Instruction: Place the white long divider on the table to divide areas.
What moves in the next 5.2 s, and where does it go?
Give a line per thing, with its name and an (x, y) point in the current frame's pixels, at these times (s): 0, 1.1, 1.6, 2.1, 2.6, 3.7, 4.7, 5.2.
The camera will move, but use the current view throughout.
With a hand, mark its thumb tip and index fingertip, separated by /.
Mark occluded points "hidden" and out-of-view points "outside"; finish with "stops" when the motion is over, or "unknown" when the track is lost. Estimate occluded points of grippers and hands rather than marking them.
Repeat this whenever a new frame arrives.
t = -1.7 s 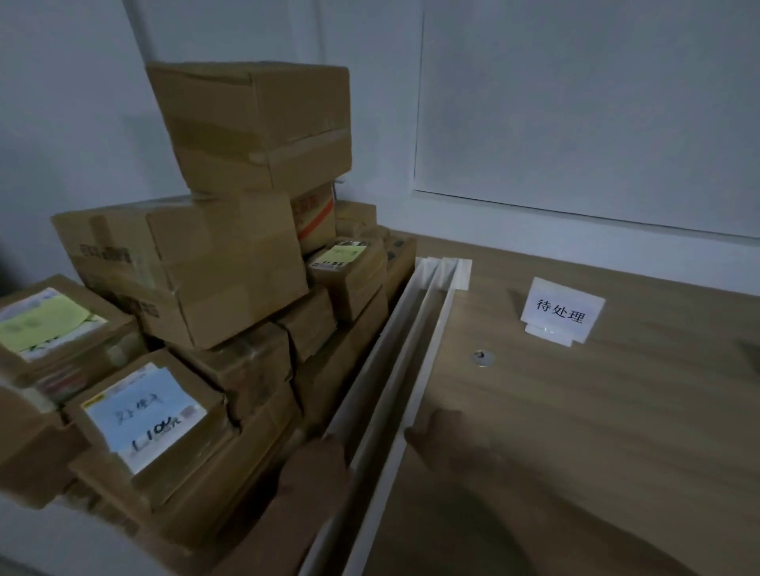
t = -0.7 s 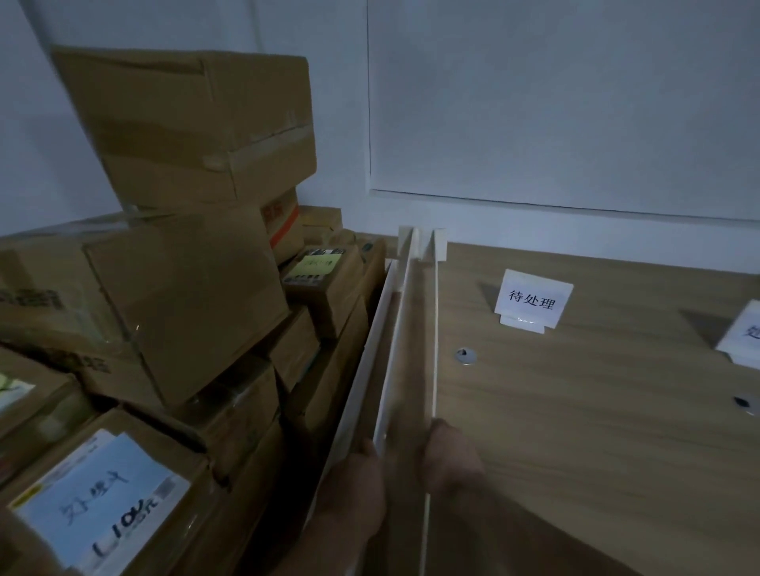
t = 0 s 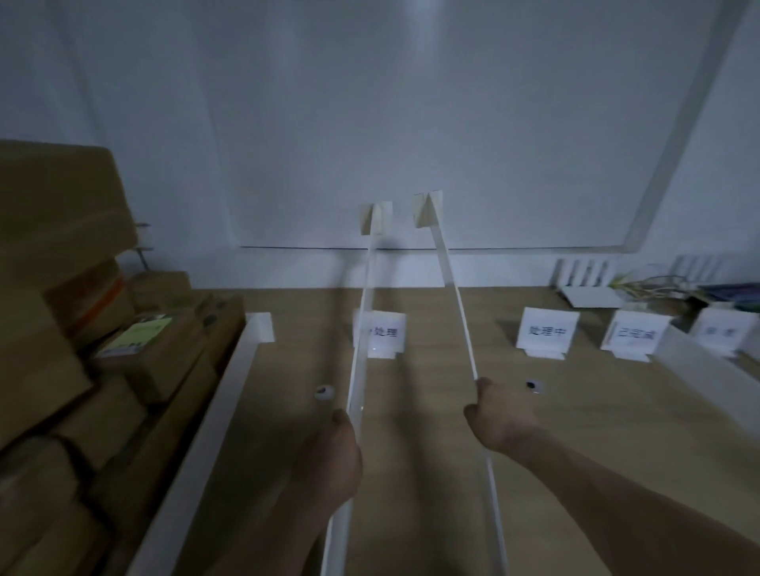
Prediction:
long white divider: (468, 350) (688, 398) (662, 415) (640, 414) (619, 412) (618, 415) stops
long white divider: (360, 368) (528, 384) (513, 409) (502, 416) (490, 419) (476, 426) (469, 430) (469, 432)
left hand: (348, 436)/(342, 413) (546, 442)/(525, 433) (534, 455)/(509, 439) (525, 470)/(504, 454) (514, 475)/(494, 458) (503, 485)/(484, 467) (500, 494)/(485, 479) (510, 505)/(489, 483)
right hand: (473, 403)/(479, 399) (722, 443)/(722, 441) (699, 459)/(695, 456) (686, 472)/(677, 463) (665, 468)/(657, 460) (670, 472)/(661, 461) (675, 478)/(666, 467) (687, 488)/(675, 473)

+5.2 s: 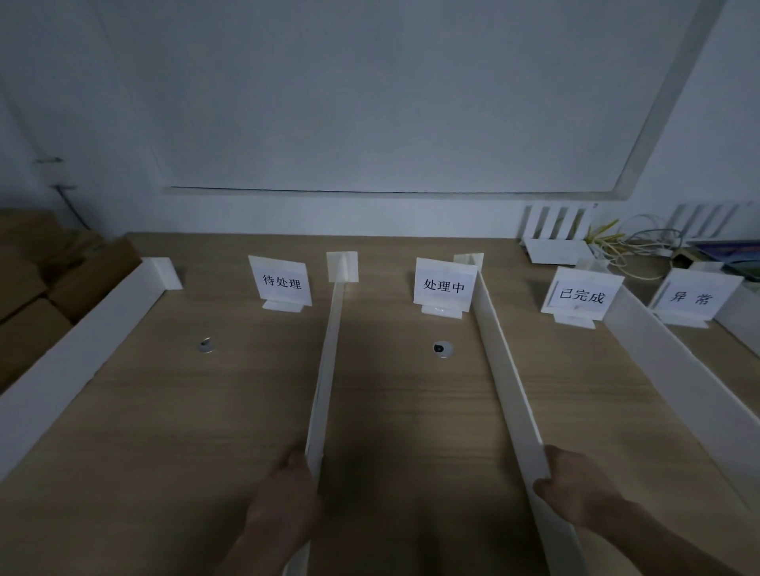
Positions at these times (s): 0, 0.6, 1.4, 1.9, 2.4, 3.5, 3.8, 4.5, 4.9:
long white divider: (63, 371) (63, 371) outside (35, 405) (76, 387) (107, 385) (100, 387) (85, 404) (85, 404)
left hand: (309, 485)/(302, 458) (320, 468)/(286, 444) outside unknown
right hand: (536, 483)/(537, 463) (526, 455)/(562, 444) (321, 394)/(350, 374) (251, 420)/(297, 410) (279, 428)/(314, 416) (295, 438)/(327, 431) (291, 432)/(326, 424) (274, 434)/(312, 423) (260, 441)/(298, 430)

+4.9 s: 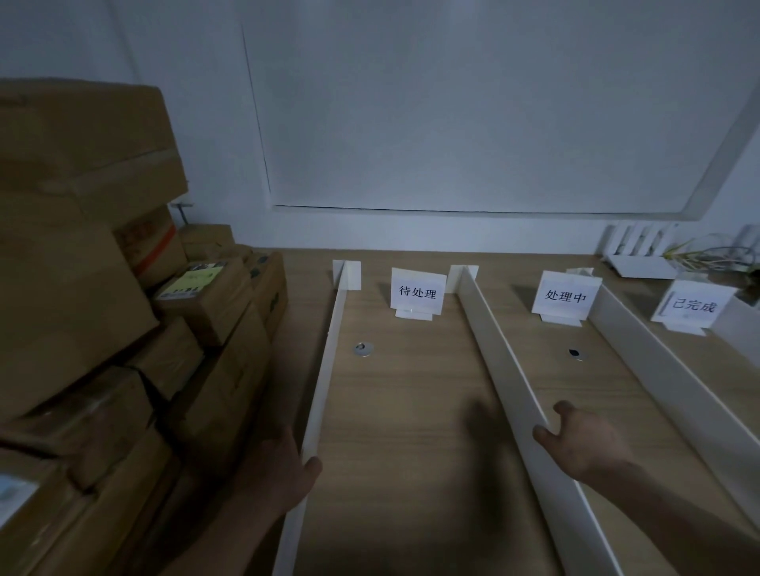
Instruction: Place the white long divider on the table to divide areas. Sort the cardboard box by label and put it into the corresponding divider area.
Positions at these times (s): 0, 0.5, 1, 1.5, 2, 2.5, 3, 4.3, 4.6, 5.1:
cardboard box with pink note and 6166 sticker: (89, 154) (89, 154) (89, 154) (89, 154) (89, 154) (92, 168) (120, 185) (41, 57) (24, 5) (42, 70)
left hand: (317, 448)/(293, 426) (320, 457)/(294, 435) (306, 454)/(283, 442) outside outside outside outside outside outside outside
right hand: (534, 421)/(556, 413) (541, 432)/(566, 427) (509, 427)/(538, 373) (250, 392)/(315, 279) outside/(66, 175) outside/(81, 97) (15, 64)/(88, 110) outside outside outside

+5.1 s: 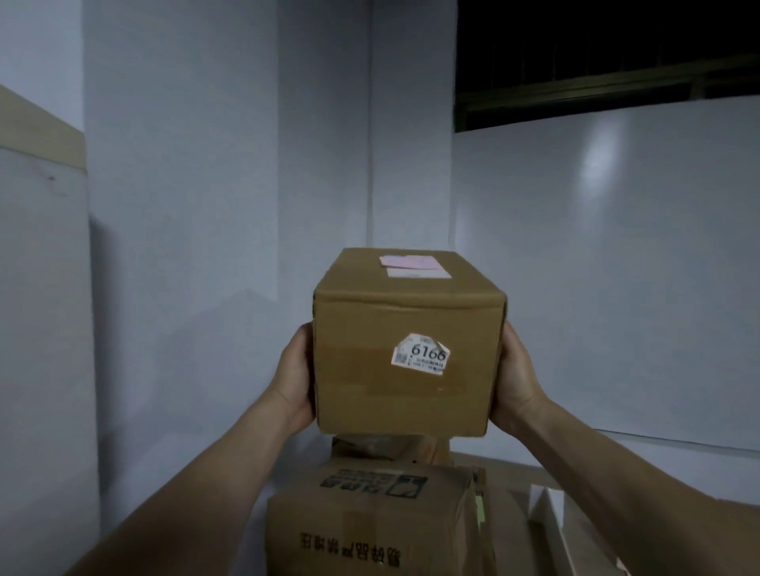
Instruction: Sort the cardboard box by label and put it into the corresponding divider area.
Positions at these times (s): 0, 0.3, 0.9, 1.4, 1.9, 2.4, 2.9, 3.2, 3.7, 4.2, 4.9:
cardboard box with pink note and 6166 sticker: (408, 341) (422, 339) (510, 334) (670, 361) outside outside outside outside outside outside outside
left hand: (319, 321)/(358, 331) (326, 311)/(374, 328) (417, 334)/(453, 350) (588, 329)/(630, 354) outside (696, 492)/(725, 506) (641, 563)/(648, 568) outside/(620, 568) outside/(592, 557) (610, 559)/(583, 535) (483, 389)/(483, 385)
right hand: (490, 313)/(450, 318) (507, 318)/(477, 315) (626, 323)/(578, 323) outside/(749, 342) outside outside outside outside outside (712, 569)/(715, 571) (544, 459)/(536, 455)

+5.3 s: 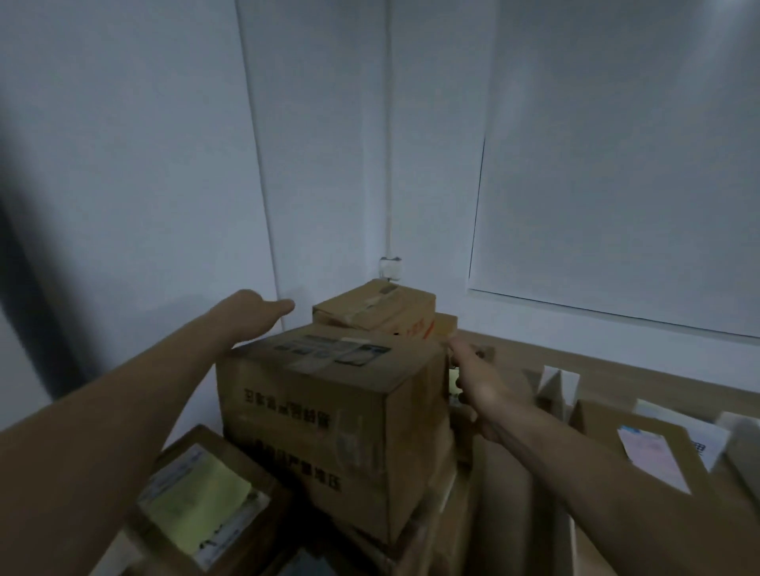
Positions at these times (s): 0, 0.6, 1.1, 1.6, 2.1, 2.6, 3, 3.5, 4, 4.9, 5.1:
fragile-print cardboard box marked 2786: (338, 416) (340, 406) (400, 286) (556, 226) (643, 284) (740, 304) outside outside outside outside outside
left hand: (293, 300)/(262, 310) (288, 311)/(262, 339) (272, 187)/(288, 233) (433, 226)/(427, 224) (561, 198)/(575, 268) (615, 277)/(662, 300) (631, 324)/(666, 342) (744, 307)/outside outside outside outside
right hand: (452, 335)/(442, 358) (443, 314)/(434, 344) (575, 246)/(504, 265) outside outside outside outside outside outside outside outside

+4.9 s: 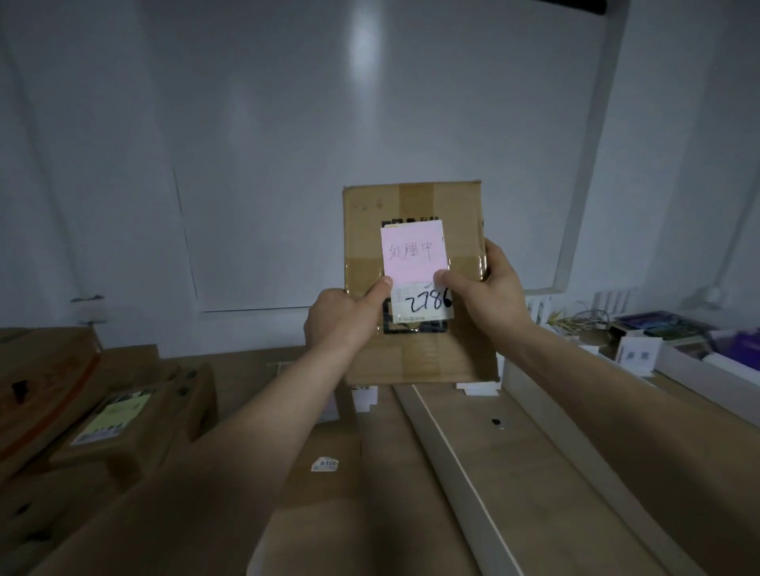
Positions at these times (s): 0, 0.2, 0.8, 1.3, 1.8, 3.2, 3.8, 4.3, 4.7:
fragile-print cardboard box marked 2786: (417, 281) (485, 277) (541, 384) (509, 415) (486, 414) (474, 419) stops
left hand: (384, 273)/(364, 310) (452, 266)/(431, 298) (523, 397)/(518, 380) (513, 446)/(475, 400) (480, 438)/(468, 411) (476, 425)/(467, 406) (436, 409)/(404, 382) (261, 477)/(185, 396) (104, 492)/(3, 409)
right hand: (438, 278)/(468, 241) (503, 266)/(531, 242) (544, 372)/(546, 358) (520, 424)/(518, 400) (497, 418)/(492, 392) (503, 390)/(506, 374) (484, 350)/(493, 324) (353, 353)/(378, 298) (211, 349)/(254, 290)

